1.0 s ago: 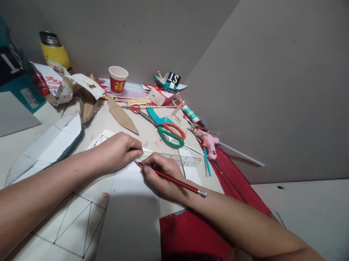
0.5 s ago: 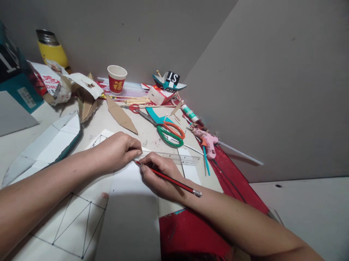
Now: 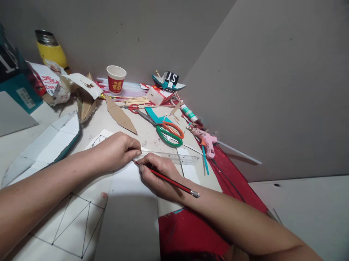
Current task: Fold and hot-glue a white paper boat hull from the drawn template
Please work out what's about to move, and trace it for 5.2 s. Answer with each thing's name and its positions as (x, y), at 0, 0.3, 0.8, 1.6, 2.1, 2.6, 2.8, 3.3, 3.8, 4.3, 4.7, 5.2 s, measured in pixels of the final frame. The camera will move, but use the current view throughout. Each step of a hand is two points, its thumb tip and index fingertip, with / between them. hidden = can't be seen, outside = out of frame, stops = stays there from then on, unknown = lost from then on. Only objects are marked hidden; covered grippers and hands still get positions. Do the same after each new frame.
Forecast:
red and black pencil: (166, 178) (167, 178) (167, 178) (210, 178) (194, 157) (203, 157) (202, 155) (186, 154) (192, 162) (197, 158) (199, 159) (195, 157)
clear plastic ruler: (164, 155) (164, 155) (164, 155) (158, 152) (159, 145) (162, 141) (161, 140) (154, 143) hidden hidden hidden hidden
white cardboard strip: (131, 207) (131, 207) (131, 207) (131, 207) (131, 207) (131, 207) (132, 205) (131, 210) (141, 209) (149, 197) (150, 197) (146, 193)
left hand: (137, 153)/(133, 161) (137, 153)/(134, 161) (136, 153)/(132, 162) (138, 151)/(136, 159) (135, 144)/(135, 152) (130, 152)/(128, 152) (128, 166)/(127, 156) (134, 163)/(125, 157) (140, 138)/(134, 137) (151, 157)/(155, 148) (147, 154)/(150, 146) (150, 155)/(150, 151)
right hand: (144, 167)/(138, 169) (144, 167)/(139, 169) (144, 168)/(139, 170) (186, 152)/(171, 142) (167, 143)/(164, 136) (173, 139)/(173, 138) (173, 139)/(172, 138) (167, 142)/(163, 140) (153, 156)/(145, 150) (159, 148)/(153, 137) (159, 148)/(153, 138) (156, 150)/(150, 143)

